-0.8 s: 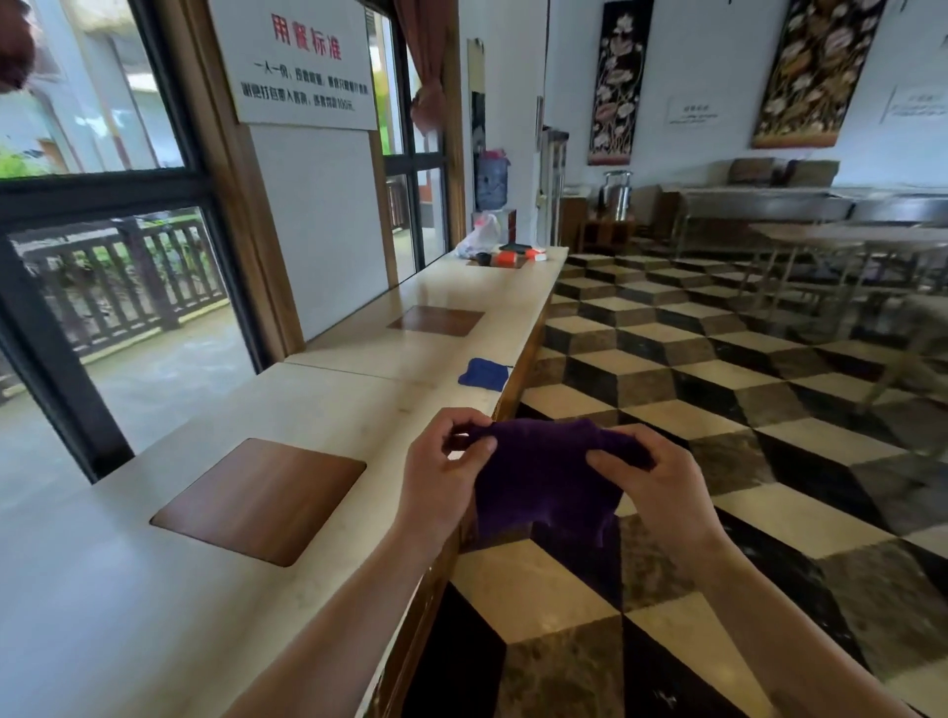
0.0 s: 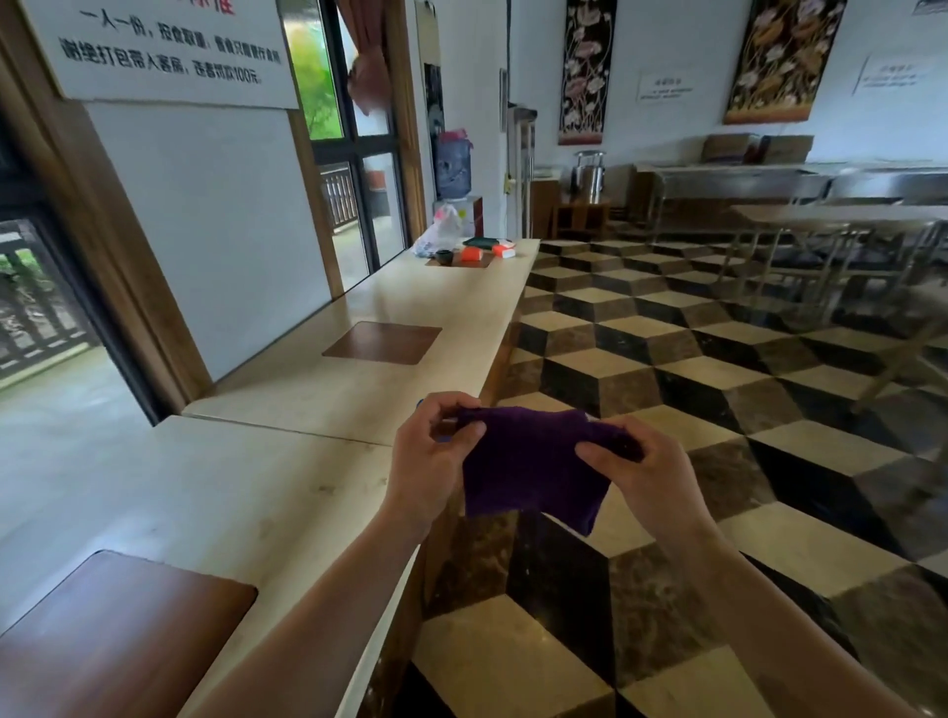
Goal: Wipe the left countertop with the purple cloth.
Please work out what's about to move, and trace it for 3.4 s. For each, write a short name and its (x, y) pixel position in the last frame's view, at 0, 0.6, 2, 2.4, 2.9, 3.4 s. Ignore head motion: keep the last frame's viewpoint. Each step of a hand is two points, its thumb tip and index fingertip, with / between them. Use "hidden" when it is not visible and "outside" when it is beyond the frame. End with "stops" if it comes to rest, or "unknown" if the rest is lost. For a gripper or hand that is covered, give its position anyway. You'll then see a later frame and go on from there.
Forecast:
purple cloth: (536, 465) (505, 340) (382, 306) (375, 328) (384, 395) (380, 414)
left hand: (474, 427)/(481, 407) (468, 324)/(469, 308) (356, 309)/(351, 298) (349, 329)/(342, 321) (355, 402)/(348, 399) (346, 421)/(338, 417)
right hand: (582, 441)/(582, 428) (534, 322)/(533, 312) (384, 294)/(380, 289) (374, 314)/(369, 312) (376, 384)/(375, 380) (370, 400)/(362, 395)

